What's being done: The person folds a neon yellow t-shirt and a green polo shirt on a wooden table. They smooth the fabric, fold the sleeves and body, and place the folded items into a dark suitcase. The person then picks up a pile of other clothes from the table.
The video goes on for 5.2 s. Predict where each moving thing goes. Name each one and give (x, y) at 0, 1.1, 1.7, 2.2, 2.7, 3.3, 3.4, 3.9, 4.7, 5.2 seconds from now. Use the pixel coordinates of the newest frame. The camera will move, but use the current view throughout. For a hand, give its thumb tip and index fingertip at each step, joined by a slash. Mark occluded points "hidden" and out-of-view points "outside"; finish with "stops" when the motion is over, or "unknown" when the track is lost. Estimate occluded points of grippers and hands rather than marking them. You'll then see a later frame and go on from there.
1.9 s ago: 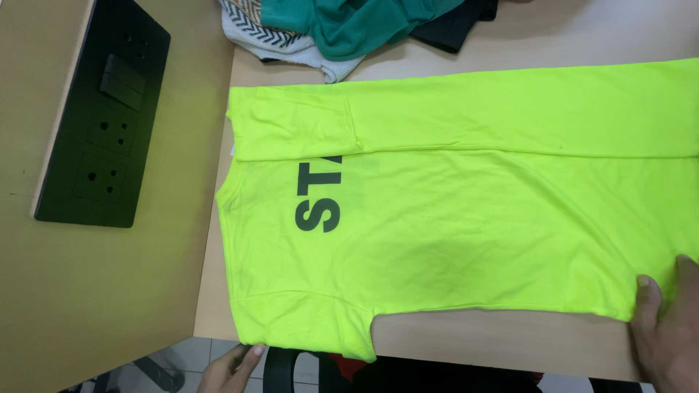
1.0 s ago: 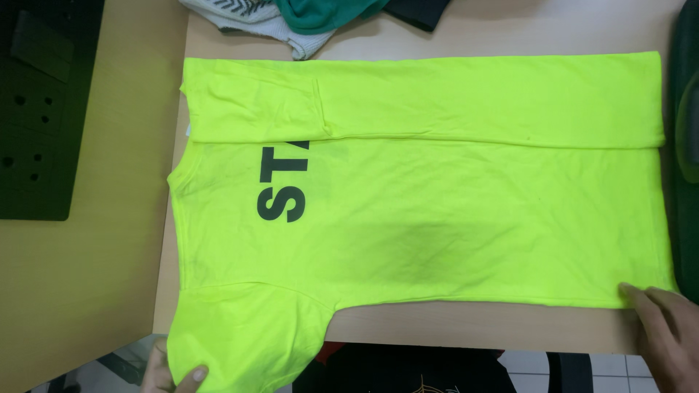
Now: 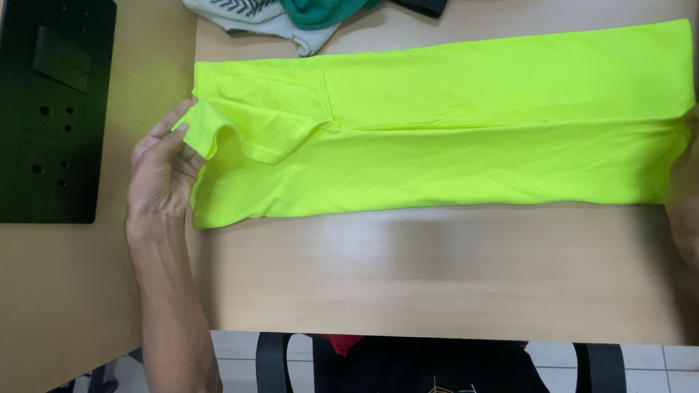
neon yellow t-shirt: (437, 129) (405, 132) (400, 130) (401, 132) (412, 128) (438, 122) (436, 119) (429, 136) (400, 127) (400, 131)
left hand: (187, 127)/(193, 103) (171, 139)/(164, 133) (210, 188)/(206, 174) (218, 205)/(198, 182) (263, 174)/(238, 139) (278, 172)/(243, 136) (312, 163)/(276, 125) (470, 196)/(479, 148) (480, 138)/(476, 109) (498, 46)/(489, 43)
right hand: (662, 150)/(669, 134) (282, 152)/(286, 123) (289, 152)/(294, 128) (308, 158)/(310, 131) (297, 161)/(289, 122) (603, 70)/(652, 33) (617, 84)/(673, 51) (607, 106)/(669, 61) (575, 149)/(602, 109) (570, 180)/(577, 160)

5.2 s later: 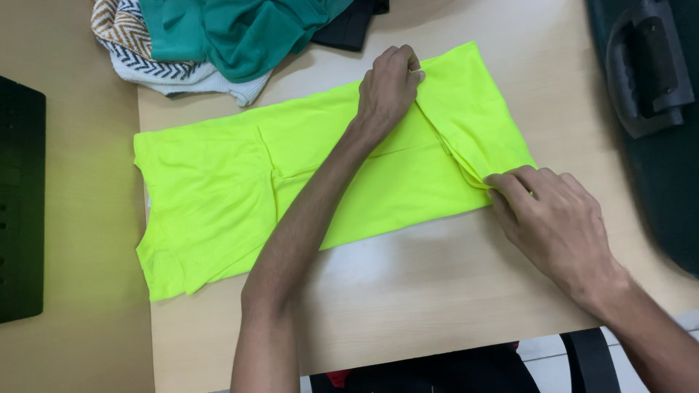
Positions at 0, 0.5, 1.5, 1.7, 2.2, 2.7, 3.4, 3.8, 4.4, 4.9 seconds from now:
neon yellow t-shirt: (333, 169) (325, 167) (366, 162) (369, 160) (378, 163) (353, 175) (284, 184) (243, 198) (258, 193) (277, 194)
left hand: (419, 73)/(410, 71) (432, 59)/(435, 33) (517, 95)/(521, 56) (511, 86)/(549, 57) (530, 83)/(552, 71) (478, 44)/(496, 35) (279, 107)/(280, 73) (186, 134)/(182, 98) (177, 165)/(157, 136) (204, 153)/(186, 130)
right hand: (492, 202)/(494, 182) (468, 173)/(474, 139) (532, 163)/(552, 121) (544, 164)/(582, 128) (559, 181)/(601, 148) (512, 193)/(546, 156) (304, 244)/(281, 235) (211, 274)/(181, 271) (191, 299)/(179, 274) (326, 133)/(343, 96)

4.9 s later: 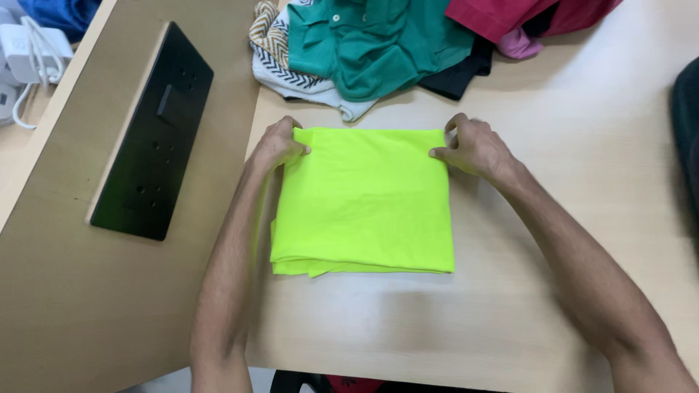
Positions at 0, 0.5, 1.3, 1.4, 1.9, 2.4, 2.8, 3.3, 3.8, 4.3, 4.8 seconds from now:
neon yellow t-shirt: (365, 201) (367, 200) (516, 130) (489, 170) (458, 182) (452, 191) (450, 191) (451, 188) (448, 184) stops
left hand: (308, 150)/(297, 128) (310, 147)/(301, 128) (378, 94)/(379, 72) (356, 129)/(369, 111) (412, 149)/(402, 127) (433, 181)/(435, 136) (431, 172)/(429, 127) (414, 151)/(400, 116) (432, 160)/(422, 124) (404, 173)/(386, 136) (431, 216)/(415, 175)
right hand: (433, 157)/(453, 131) (430, 149)/(446, 143) (585, 213)/(586, 178) (535, 281)/(522, 241) (486, 127)/(511, 104) (490, 136)/(517, 104) (442, 150)/(454, 113) (463, 132)/(472, 97) (433, 146)/(435, 112) (483, 141)/(495, 112) (462, 203)/(471, 159)

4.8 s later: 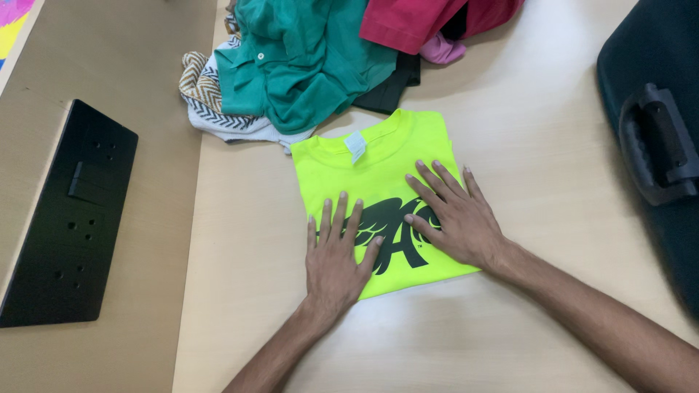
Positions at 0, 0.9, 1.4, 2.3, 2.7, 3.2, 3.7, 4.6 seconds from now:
left hand: (378, 242)/(355, 202) (381, 205)/(369, 162) (329, 189)/(310, 157) (326, 210)/(301, 175) (337, 216)/(308, 179) (367, 249)/(348, 209) (337, 230)/(315, 197) (331, 181)/(311, 149)
right hand: (408, 222)/(409, 176) (366, 198)/(354, 161) (419, 148)/(426, 117) (416, 197)/(415, 156) (426, 187)/(442, 144) (401, 244)/(397, 196) (461, 182)/(470, 147) (425, 153)/(429, 117)

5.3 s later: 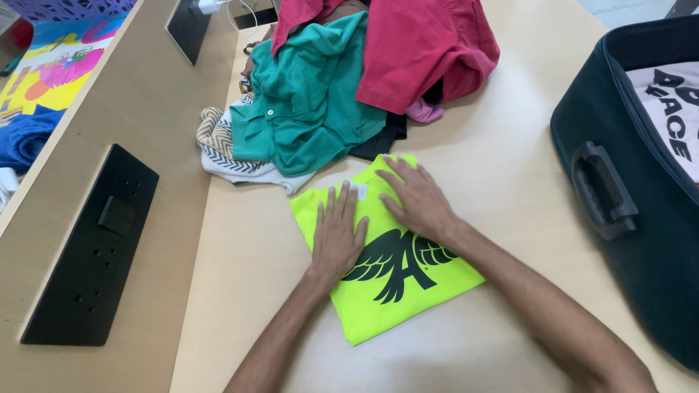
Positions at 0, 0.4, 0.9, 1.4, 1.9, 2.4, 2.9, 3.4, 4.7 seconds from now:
neon yellow t-shirt: (384, 249) (387, 243) (402, 254) (406, 253) (402, 246) (402, 246) (402, 246) (402, 246) (409, 273)
left hand: (364, 220)/(348, 189) (349, 216)/(325, 188) (362, 227)/(332, 195) (358, 226)/(324, 194) (329, 215)/(301, 193) (407, 273)/(388, 231) (410, 279)/(386, 238) (410, 278)/(386, 237) (379, 297)/(383, 249)
right hand: (385, 200)/(383, 172) (381, 198)/(378, 169) (408, 207)/(406, 176) (406, 200)/(403, 169) (442, 174)/(447, 151) (414, 248)/(406, 218) (428, 237)/(424, 203) (419, 200)/(427, 164) (423, 227)/(411, 188)

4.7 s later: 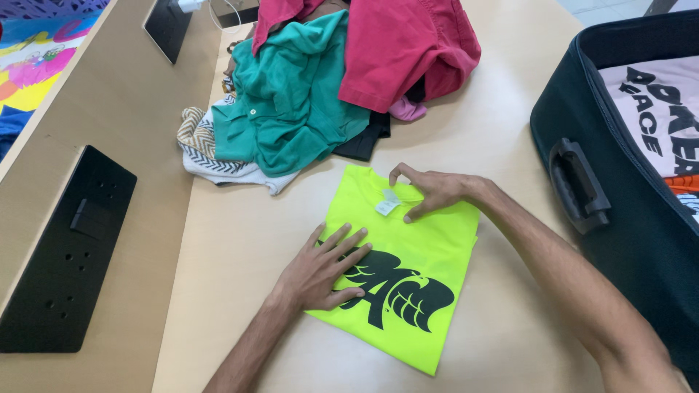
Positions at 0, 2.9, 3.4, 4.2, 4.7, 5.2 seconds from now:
neon yellow t-shirt: (393, 267) outside outside outside (687, 127) (652, 133)
left hand: (364, 293)/(367, 245) (618, 150)/(616, 142) (626, 136)/(619, 107) (642, 140)/(626, 121) (652, 109)/(644, 100) (455, 157)/(457, 130)

